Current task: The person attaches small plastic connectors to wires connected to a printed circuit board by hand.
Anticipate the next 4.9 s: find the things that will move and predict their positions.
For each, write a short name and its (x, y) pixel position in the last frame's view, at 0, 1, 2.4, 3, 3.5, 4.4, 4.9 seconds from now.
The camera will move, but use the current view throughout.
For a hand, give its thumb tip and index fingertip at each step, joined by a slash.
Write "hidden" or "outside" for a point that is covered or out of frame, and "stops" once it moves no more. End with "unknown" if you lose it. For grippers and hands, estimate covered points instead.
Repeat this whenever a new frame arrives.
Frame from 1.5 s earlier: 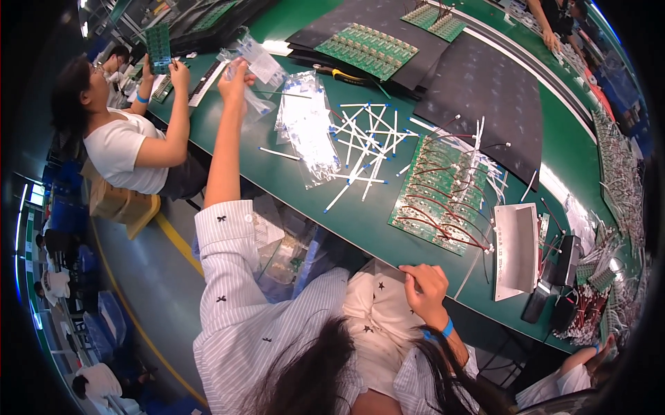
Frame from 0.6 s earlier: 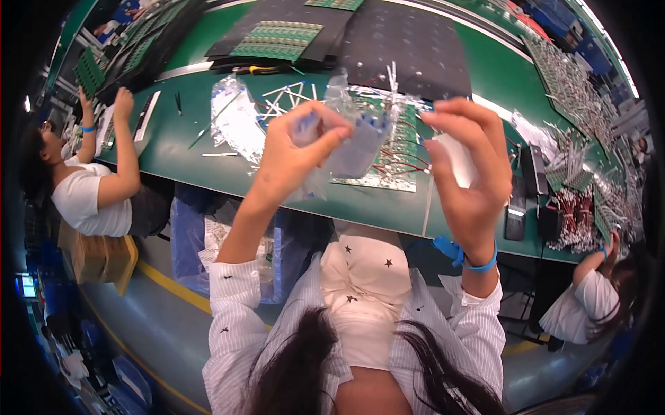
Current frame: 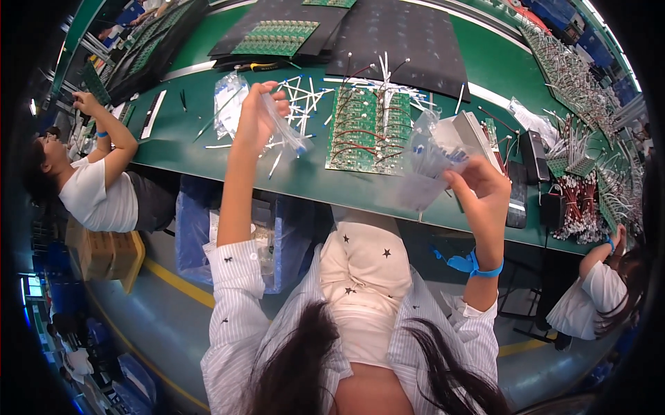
clear labeled bag of ribbon cables: (428, 166) (421, 182) (403, 218) (389, 233) (397, 245) (416, 219) (420, 219)
clear plastic bag of blue-tipped cables: (286, 127) (268, 111) stops
left hand: (268, 83)/(281, 83) (302, 111)/(286, 80) (413, 183)/(420, 218) (408, 180)/(420, 222) (395, 178)/(424, 213) (398, 179)/(425, 227) (410, 222)/(429, 209)
right hand: (446, 177)/(453, 171) (441, 188)/(447, 182) (433, 214)/(424, 212) (410, 223)/(406, 222) (406, 243)/(403, 238) (448, 216)/(436, 205) (444, 216)/(429, 207)

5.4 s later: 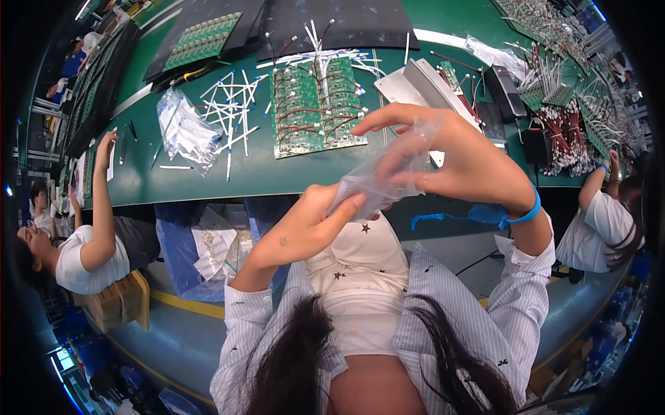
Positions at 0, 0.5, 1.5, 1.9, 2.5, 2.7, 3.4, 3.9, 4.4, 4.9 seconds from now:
clear labeled bag of ribbon cables: (379, 182) (378, 187) (372, 187) (375, 182) (369, 184) (368, 186) (355, 164) (356, 172) (357, 174) (250, 162)
white ribbon cable with blue tips: hidden hidden hidden hidden hidden hidden hidden hidden (375, 146) (458, 158)
left hand: (361, 199)/(376, 193) (362, 213)/(373, 204) (367, 212)/(378, 185) (360, 195)/(365, 176) (354, 194)/(368, 179) (351, 191)/(368, 185) (335, 177)/(360, 171) (334, 188)/(345, 174) (332, 189)/(341, 169) (239, 178)/(247, 161)
right hand: (403, 176)/(388, 176) (394, 190)/(385, 182) (399, 185)/(398, 177) (394, 186)/(393, 179) (395, 180)/(394, 173) (390, 181)/(395, 169) (415, 139)/(408, 124) (411, 140)/(399, 128) (410, 157)/(406, 142) (457, 118)/(461, 109)

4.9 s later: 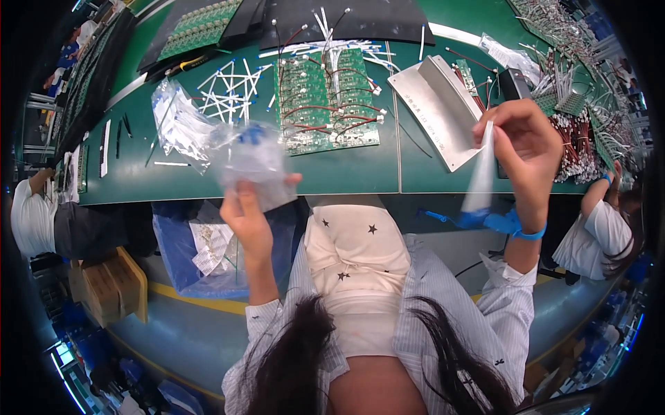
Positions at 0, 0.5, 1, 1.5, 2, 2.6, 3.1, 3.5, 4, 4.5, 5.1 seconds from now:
clear labeled bag of ribbon cables: (253, 164) (207, 60) (234, 43) (247, 58) (246, 59) (237, 55) (250, 70) (254, 70) stops
white ribbon cable with blue tips: (481, 174) (426, 110) (380, 81) (376, 80) (386, 93) (369, 110) (362, 115) (359, 115) (353, 114) stops
left hand: (241, 183)/(249, 162) (199, 74)/(211, 61) (220, 38)/(233, 32) (227, 43)/(239, 40) (228, 41)/(237, 38) (224, 45)/(228, 42) (223, 46)/(227, 46) (237, 37)/(251, 32) (233, 39)/(248, 35) stops
right hand: (483, 131)/(489, 123) (398, 126)/(398, 122) (366, 117)/(369, 115) (359, 106)/(362, 103) (369, 124)/(370, 119) (359, 132)/(357, 126) (357, 129)/(357, 122) (360, 134)/(352, 123) (358, 134)/(355, 119) (352, 131)/(353, 123) (354, 130)/(356, 123)

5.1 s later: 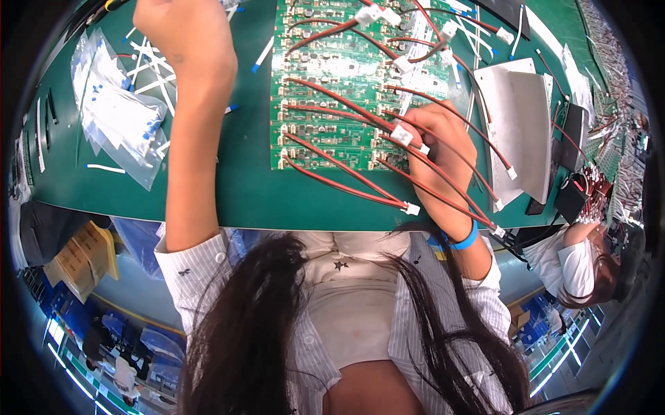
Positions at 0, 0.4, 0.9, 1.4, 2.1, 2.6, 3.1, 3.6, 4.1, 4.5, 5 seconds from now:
right hand: (400, 129)/(409, 122) (401, 126)/(408, 118) (401, 129)/(408, 115) (405, 120)/(409, 114) (602, 121)/(615, 94) unknown

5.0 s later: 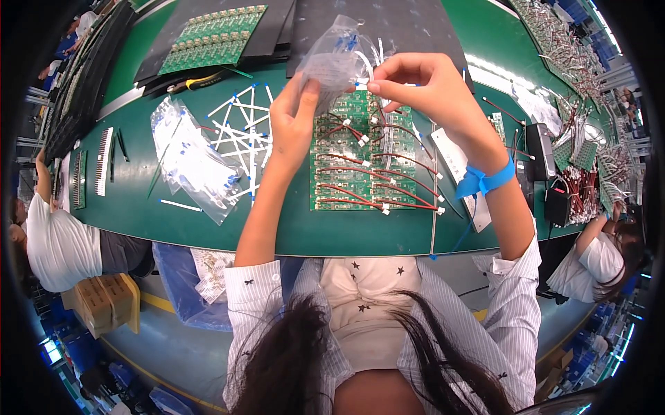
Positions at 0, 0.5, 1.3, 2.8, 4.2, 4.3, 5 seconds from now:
clear labeled bag of ribbon cables: (332, 63) (329, 62) (312, 56) (293, 65) (287, 78) (287, 79) (295, 88)
white ribbon cable with blue tips: (365, 60) (367, 53) (416, 62) (439, 174) (427, 155) (426, 154) (411, 171)
left hand: (316, 82)/(324, 70) (315, 83)/(323, 69) (297, 75)/(310, 66) (282, 68)/(295, 61) (277, 69)/(286, 58) stops
right hand: (376, 88)/(377, 88) (394, 78)/(394, 71) (419, 84)/(416, 84) (413, 201)/(413, 191) (394, 203)/(395, 193) (395, 204)/(395, 194) (395, 211)/(390, 198)

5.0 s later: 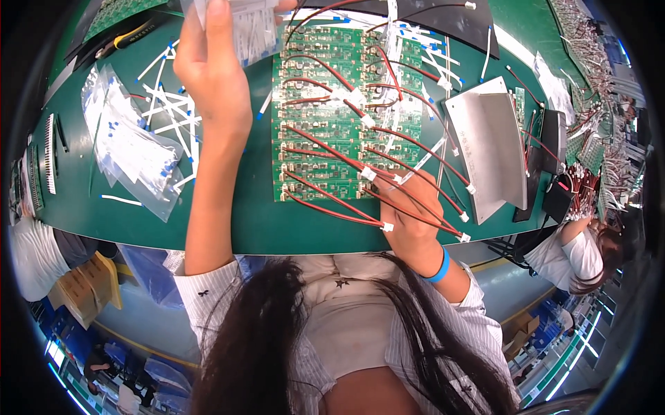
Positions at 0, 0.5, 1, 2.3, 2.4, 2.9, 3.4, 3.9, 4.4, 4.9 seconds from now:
clear labeled bag of ribbon cables: (247, 26) outside outside outside outside outside outside outside (245, 24) (248, 29)
white ribbon cable with blue tips: (422, 161) (380, 137) hidden hidden hidden hidden hidden hidden hidden hidden
white ribbon cable with blue tips: hidden hidden hidden outside outside outside (608, 157) (443, 148) (426, 145) (418, 145)
left hand: outside (236, 5)/outside (256, 14)/(281, 5) (274, 14)/(298, 2) (274, 14)/(298, 2) (263, 14)/(287, 1) (241, 10)/outside (210, 6)/outside (213, 2)/outside (219, 1)/outside
right hand: (384, 192)/(381, 179) (523, 196)/(530, 177) outside outside outside outside (554, 100)/(555, 94) (424, 184)/(426, 179) (386, 189)/(387, 185) (388, 194)/(383, 189)

